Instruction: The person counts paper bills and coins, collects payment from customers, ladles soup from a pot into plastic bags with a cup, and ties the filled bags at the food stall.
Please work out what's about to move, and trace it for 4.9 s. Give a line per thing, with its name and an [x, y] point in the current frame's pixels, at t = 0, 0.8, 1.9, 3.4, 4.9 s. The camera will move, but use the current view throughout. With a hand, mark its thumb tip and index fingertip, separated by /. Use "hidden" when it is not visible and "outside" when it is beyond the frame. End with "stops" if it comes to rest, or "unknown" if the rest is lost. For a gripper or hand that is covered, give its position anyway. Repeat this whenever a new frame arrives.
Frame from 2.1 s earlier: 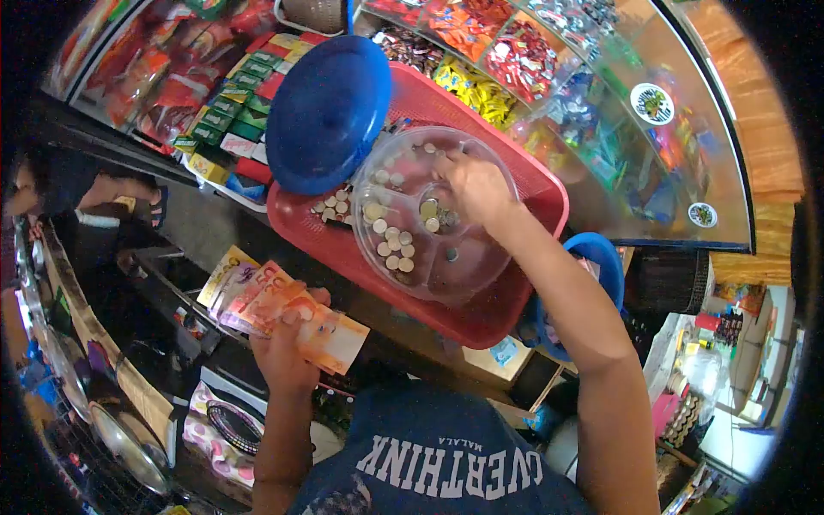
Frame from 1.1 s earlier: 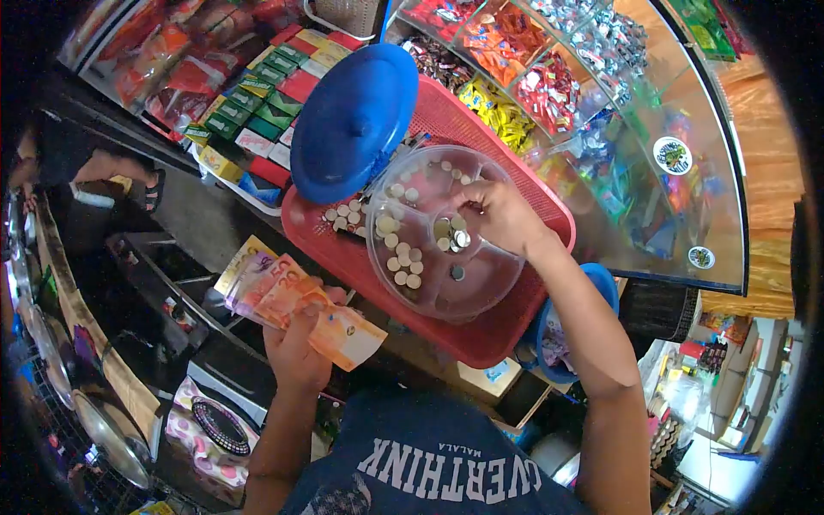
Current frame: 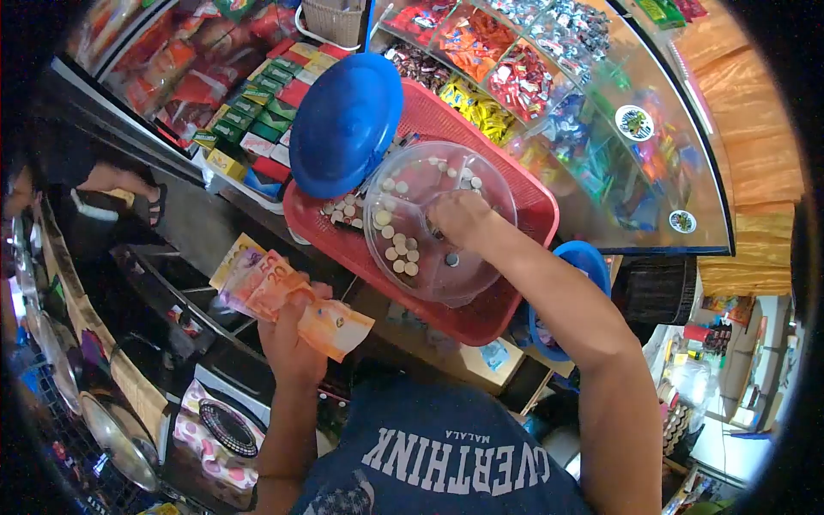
stack of paper bills: [291, 296] [304, 282] [332, 275] [335, 269] hidden
left hand: [297, 296]/[287, 272] [305, 280]/[308, 265] [326, 272]/[336, 256] [332, 268]/[339, 250] [418, 306]/[423, 301]
right hand: [446, 226]/[441, 216] [476, 211]/[466, 194] [456, 208]/[446, 205] [462, 207]/[458, 202] [632, 314]/[631, 312]

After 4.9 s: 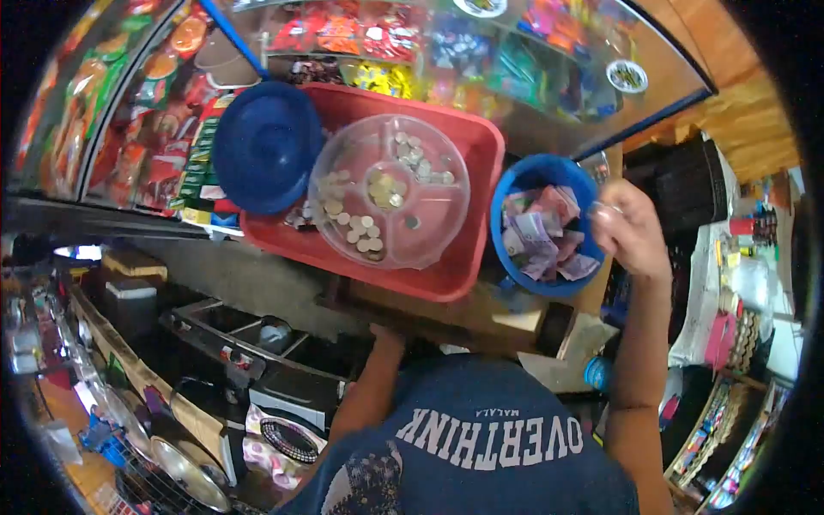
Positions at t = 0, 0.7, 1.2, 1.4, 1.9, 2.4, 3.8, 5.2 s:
stack of paper bills: hidden hidden [284, 310] [169, 217] [180, 124] hidden outside outside
blue plastic lid: [268, 147] [268, 147] [268, 147] [268, 147] [253, 140] [506, 215] [567, 255] [567, 255]
wooden drawer: [444, 322] [444, 322] [444, 322] [457, 306] [441, 314] [465, 288] hidden hidden
left hand: [389, 278]/[398, 272] [435, 238]/[443, 236] [275, 284]/[277, 276] [185, 218]/[178, 211] [206, 139]/[192, 128] [501, 188]/[490, 157] outside outside
right hand: [598, 213]/[601, 212] [572, 358]/[568, 360] [530, 333]/[520, 333] [499, 312]/[481, 317] [476, 339]/[470, 339] [500, 321]/[497, 310] [517, 509]/[516, 504] outside

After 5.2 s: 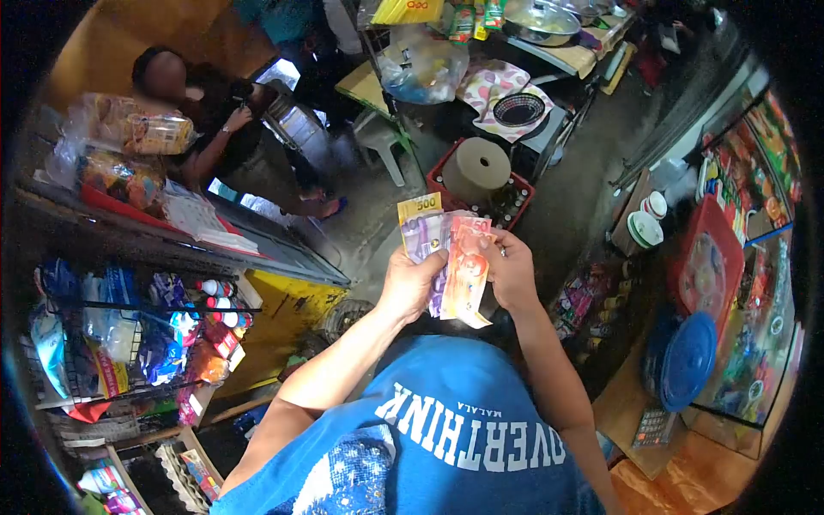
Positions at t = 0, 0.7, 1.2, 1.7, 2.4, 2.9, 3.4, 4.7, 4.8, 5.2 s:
stack of paper bills: [451, 260] [330, 149] [295, 145] [278, 132] [270, 124] [252, 123] [249, 121] [262, 130] [262, 132] [254, 119]
small handful of coins: hidden hidden hidden [291, 138] [279, 123] [259, 123] [257, 119] [268, 129] [265, 134] hidden
left hand: [445, 252]/[449, 238] [327, 145]/[338, 137] [304, 149]/[314, 143] [278, 134]/[291, 123] [264, 124]/[275, 112] [243, 123]/[253, 113] [241, 124]/[251, 114] [261, 196]/[267, 195] [261, 202]/[268, 203] [272, 197]/[279, 195]
right hand: [484, 237]/[479, 234] [354, 138]/[355, 141] [306, 133]/[300, 124] [294, 124]/[288, 107] [281, 115]/[284, 111] [262, 110]/[264, 116] [256, 116]/[259, 115] [266, 129]/[271, 122] [263, 132]/[269, 124] [269, 108]/[277, 115]

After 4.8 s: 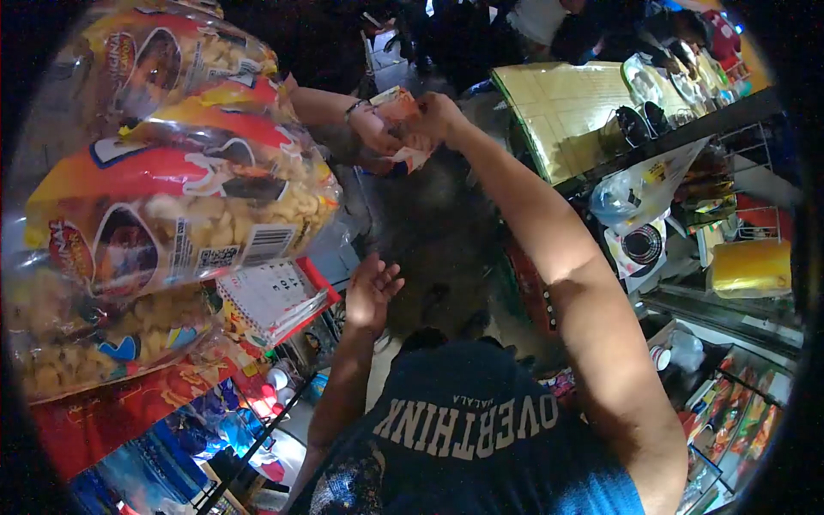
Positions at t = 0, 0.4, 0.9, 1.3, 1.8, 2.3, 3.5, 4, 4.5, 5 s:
stack of paper bills: [403, 126] [408, 107] hidden hidden hidden hidden hidden hidden hidden hidden
left hand: [369, 265]/[374, 258] [386, 260]/[393, 252] [489, 266]/[490, 260] [554, 352]/[549, 342] [566, 398]/[563, 385] [564, 355]/[561, 347] [548, 341]/[544, 325] [434, 448]/[428, 438] outside outside
right hand: [405, 127]/[415, 110] [448, 112]/[449, 124] [511, 397]/[517, 395] [482, 443]/[479, 441] [501, 458]/[496, 458] [556, 420]/[552, 418] [528, 444]/[529, 442] [546, 397]/[545, 393] [396, 389]/[400, 392] [291, 472]/[290, 471]

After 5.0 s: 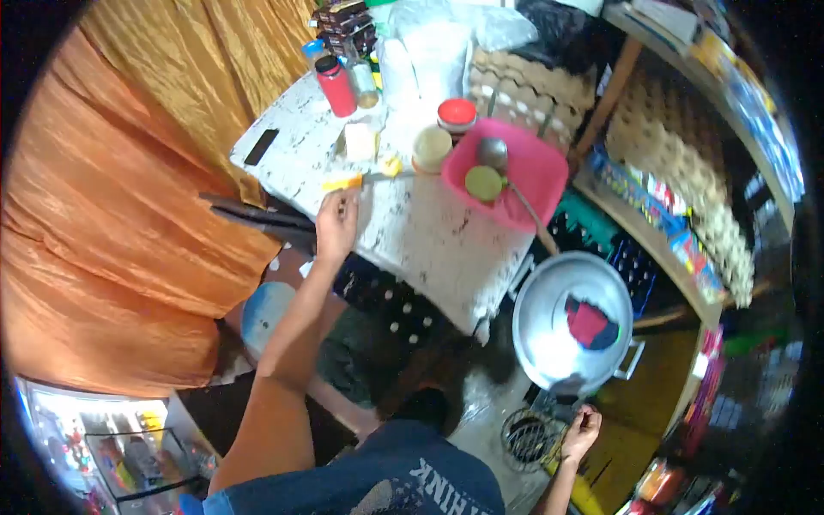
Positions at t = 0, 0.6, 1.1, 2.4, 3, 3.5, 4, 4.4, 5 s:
large metal pot lid: [573, 322] [573, 322] [573, 322] [591, 327] [698, 346] [729, 225] [722, 226] [740, 239] [740, 239]
red and black pot holder: [590, 323] [589, 322] [588, 320] [598, 317] [744, 353] hidden hidden hidden hidden
clear plastic bag: hidden hidden hidden [379, 202] [398, 176] [381, 300] [482, 380] [561, 400] [605, 448]
left hand: [353, 199]/[352, 198] [393, 9]/outside [403, 9]/outside [339, 182]/[337, 175] [363, 154]/[364, 149] [341, 312]/[334, 281] [462, 373]/[456, 350] [573, 390]/[558, 362] [586, 411]/[582, 382]
right hand: [581, 413]/[582, 410] [589, 333]/[603, 318] [588, 327]/[600, 309] [613, 331]/[619, 314] [754, 360]/[762, 349] [764, 194]/[767, 189] [765, 204]/[769, 192] [726, 348]/[735, 338] outside/[641, 487]

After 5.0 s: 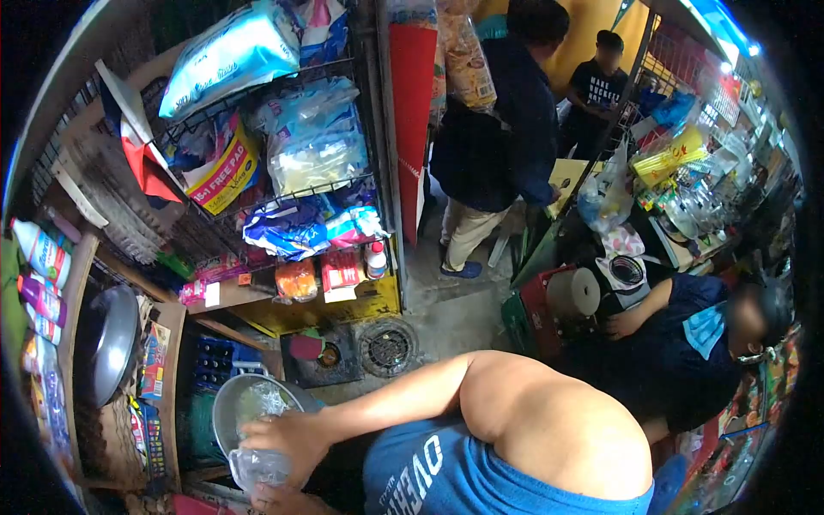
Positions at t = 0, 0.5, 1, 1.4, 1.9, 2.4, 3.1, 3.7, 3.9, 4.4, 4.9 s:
clear plastic bag: [261, 469] [294, 473] [295, 470] [294, 455] [293, 465] outside outside outside outside [366, 514] outside
metal ladle: outside outside outside outside outside outside [197, 508] [252, 412] [245, 410] [272, 387] [276, 416]
left hand: [263, 481]/[255, 487] [299, 489]/[300, 492] [294, 485]/[299, 487] [291, 473]/[288, 471] [281, 505]/[270, 492] outside outside outside outside outside outside
right hand: [295, 483]/[247, 442] [279, 455]/[266, 450] [295, 465]/[288, 459] [300, 447]/[302, 442] [301, 429]/[299, 436] outside [201, 510]/[196, 506] [271, 405]/[263, 397] [266, 405]/[260, 398] [269, 383]/[269, 381] [281, 415]/[283, 412]

